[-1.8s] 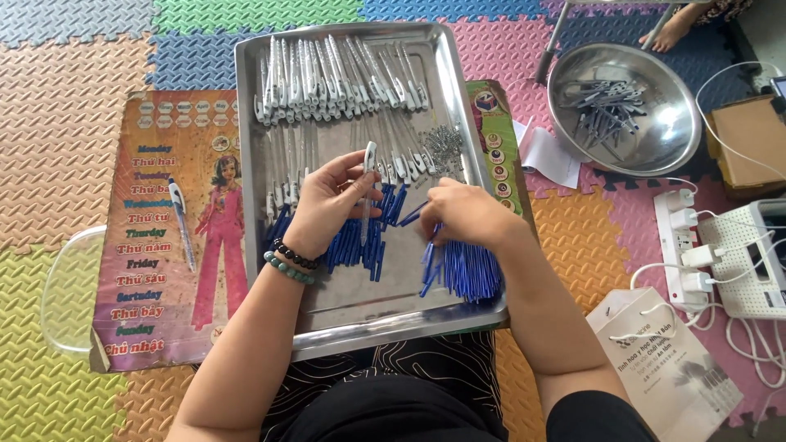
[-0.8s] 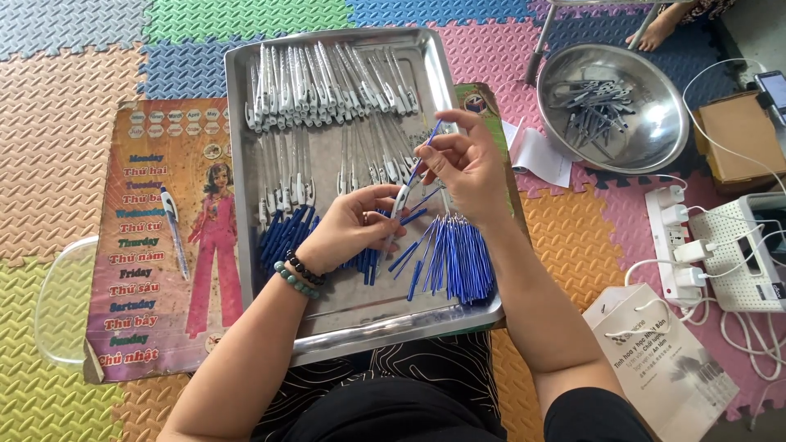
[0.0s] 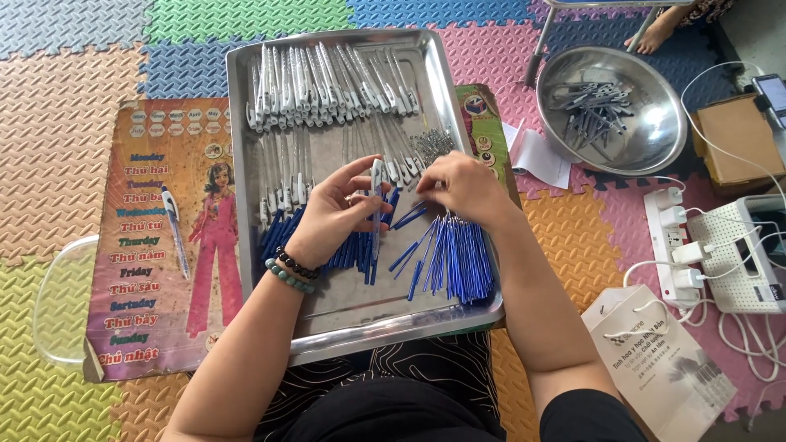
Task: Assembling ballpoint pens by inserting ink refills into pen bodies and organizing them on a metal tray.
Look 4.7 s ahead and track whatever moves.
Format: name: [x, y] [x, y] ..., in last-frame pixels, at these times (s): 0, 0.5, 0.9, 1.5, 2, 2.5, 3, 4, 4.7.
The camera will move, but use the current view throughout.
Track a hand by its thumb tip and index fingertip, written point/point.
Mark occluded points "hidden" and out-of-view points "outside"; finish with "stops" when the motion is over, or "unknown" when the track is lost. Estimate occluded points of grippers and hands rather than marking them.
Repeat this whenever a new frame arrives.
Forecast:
clear pen body with white clip: [376, 200] [378, 202] [397, 212] [397, 206] [390, 199] [381, 187] [385, 190] hidden hidden
short blue pen plunger: [410, 217] [417, 183] [424, 151] [414, 163] [407, 167] hidden hidden hidden hidden
left hand: [377, 198]/[375, 155] [379, 200]/[375, 160] [397, 224]/[400, 183] [395, 221]/[401, 187] [389, 208]/[393, 181] [377, 196]/[385, 173] [378, 199]/[388, 174] [214, 164]/[194, 123] [274, 174]/[271, 163]
right hand: [420, 198]/[423, 195] [414, 194]/[405, 186] [426, 148]/[436, 126] [418, 154]/[421, 144] [415, 159]/[414, 153] [408, 164]/[407, 164] [407, 167]/[407, 170] [436, 174]/[439, 173] [421, 184]/[425, 179]

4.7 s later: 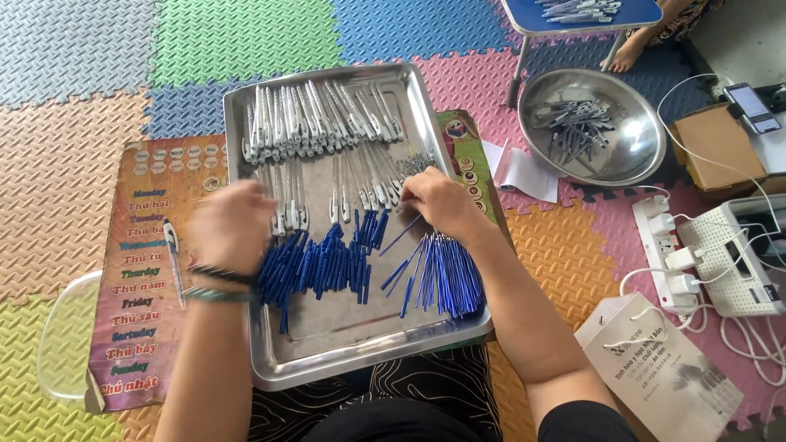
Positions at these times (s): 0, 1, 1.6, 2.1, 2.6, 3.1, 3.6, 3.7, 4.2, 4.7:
clear pen body with white clip: hidden [315, 147] [375, 205] [385, 206] [379, 213] [362, 213] [371, 222] [370, 220] [369, 226] [377, 229]
left hand: [266, 202]/[263, 192] [307, 142]/[293, 131] [371, 202]/[373, 186] [374, 206]/[382, 194] [374, 207]/[384, 195] [356, 196]/[363, 173] [367, 204]/[378, 188] [366, 205]/[377, 187] [367, 209]/[376, 195] [378, 217]/[386, 200]
right hand: [408, 204]/[410, 199] [409, 193]/[403, 173] [411, 183]/[412, 173] [403, 187]/[405, 178] [396, 196]/[390, 189] [408, 242]/[410, 238] [408, 210]/[407, 210] [427, 207]/[422, 205] [419, 208]/[414, 192] [417, 170]/[413, 168]

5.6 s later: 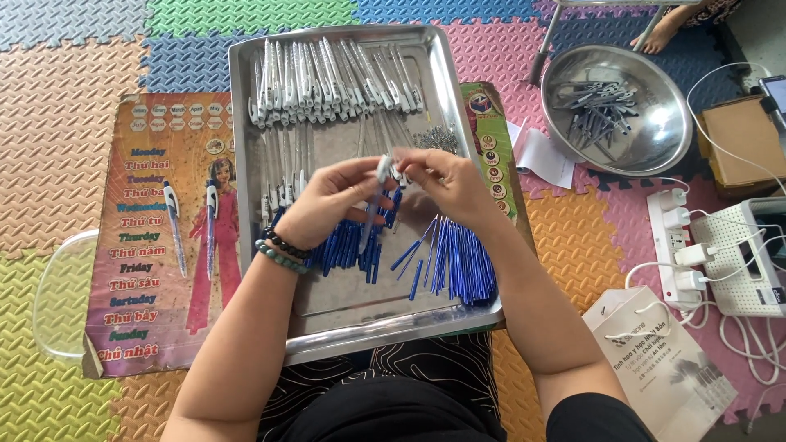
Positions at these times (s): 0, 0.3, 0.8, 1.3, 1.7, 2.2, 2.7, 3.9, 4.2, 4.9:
clear pen body with white clip: [375, 199] [368, 193] [393, 212] [395, 212] [396, 210] [393, 212] [391, 213] [190, 214] [192, 217] [197, 223]
short blue pen plunger: hidden hidden [423, 152] [425, 152] [417, 166] [411, 174] [406, 176] hidden hidden hidden
left hand: [374, 180]/[386, 160] [365, 172]/[376, 152] [394, 197]/[403, 179] [394, 198]/[405, 179] [396, 201]/[407, 182] [394, 199]/[404, 184] [392, 200]/[402, 184] [194, 204]/[174, 184] [218, 183]/[197, 160] [365, 187]/[348, 181]
right hand: [406, 169]/[399, 163] [394, 218]/[393, 211] [427, 146]/[435, 127] [433, 143]/[436, 129] [426, 149]/[429, 141] [416, 166]/[419, 158] [411, 173]/[410, 169] [479, 204]/[484, 186] [489, 205]/[493, 190] [453, 192]/[452, 187]

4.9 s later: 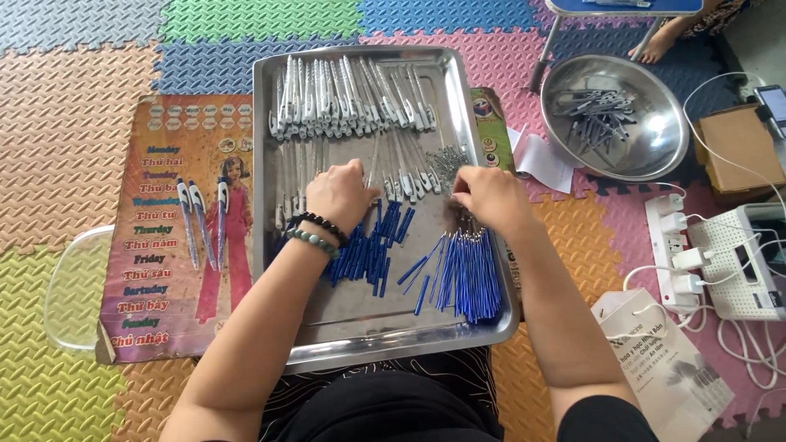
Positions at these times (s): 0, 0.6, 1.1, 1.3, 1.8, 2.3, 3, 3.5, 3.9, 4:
clear pen body with white clip: hidden [352, 135] [408, 211] [414, 212] [404, 221] [387, 213] [380, 207] [388, 208] [412, 223] [414, 223]
thin blue ink refill: [421, 264] [421, 264] [421, 264] [421, 264] [421, 264] [421, 264] [421, 264] [438, 200] [453, 140] [448, 146]
left hand: [374, 192]/[357, 185] [365, 135]/[363, 135] [408, 195]/[418, 190] [411, 201]/[421, 197] [409, 201]/[418, 194] [384, 175]/[395, 151] [380, 183]/[385, 155] [387, 188]/[390, 162] [415, 216]/[422, 198] [414, 217]/[422, 199]
right hand: [461, 198]/[461, 193] [444, 164]/[452, 153] [432, 173]/[440, 164] [431, 180]/[440, 170] [433, 189]/[440, 180] [432, 247]/[432, 229] [442, 241]/[442, 234] [430, 253]/[434, 243] [441, 162]/[483, 106] [437, 168]/[476, 108]

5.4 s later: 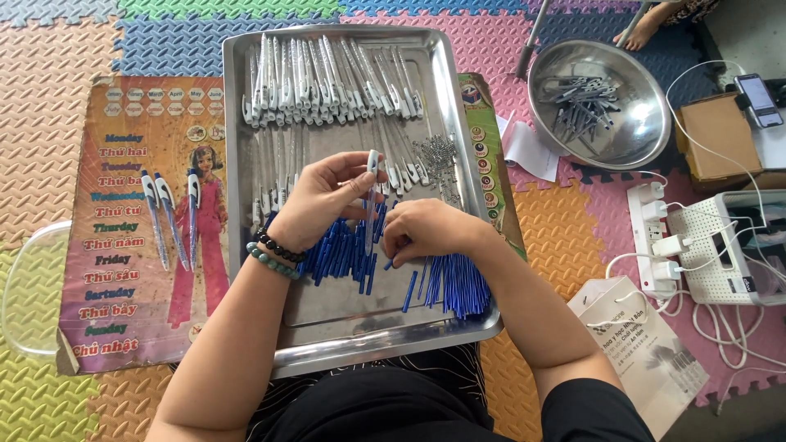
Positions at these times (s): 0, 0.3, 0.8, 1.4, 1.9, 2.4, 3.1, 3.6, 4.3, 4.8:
clear pen body with white clip: [371, 194] [372, 196] [396, 211] [395, 213] [391, 214] [386, 212] [163, 179] [177, 215] stops
short blue pen plunger: [391, 263] [414, 169] [420, 159] [414, 168] [406, 177] [402, 170] hidden hidden hidden hidden
left hand: [370, 173]/[374, 157] [371, 176]/[376, 159] [399, 202]/[404, 185] [399, 205]/[406, 188] [394, 200]/[403, 185] [387, 194]/[394, 180] [173, 183]/[161, 152] [319, 162]/[321, 154] [374, 176]/[381, 174] [390, 188]/[401, 166]
right hand: [396, 270]/[396, 255] [410, 169]/[407, 142] [425, 149]/[431, 137] [420, 154]/[419, 151] [412, 168]/[411, 170] [408, 168]/[407, 170] [409, 206]/[401, 196] [420, 187]/[405, 170] [418, 168]/[420, 145] [429, 151]/[440, 144]

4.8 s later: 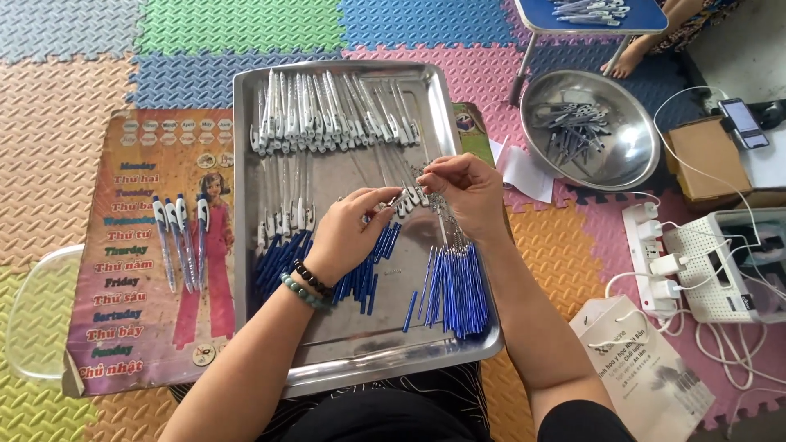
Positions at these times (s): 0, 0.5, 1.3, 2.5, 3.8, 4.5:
clear pen body with white clip: [395, 199] [393, 201] [355, 197] [396, 227] [353, 191] [355, 195]
thin blue ink refill: hidden hidden [414, 274] [442, 162] hidden hidden
left hand: [390, 211]/[400, 190] [387, 211]/[398, 189] [354, 181]/[360, 166] [395, 223]/[400, 204] [344, 179]/[345, 157] [347, 181]/[332, 138]
right hand: [426, 176]/[436, 170] [409, 195]/[420, 186] [422, 268]/[425, 260] [442, 163]/[475, 122] [395, 276]/[401, 265] [397, 259]/[401, 251]

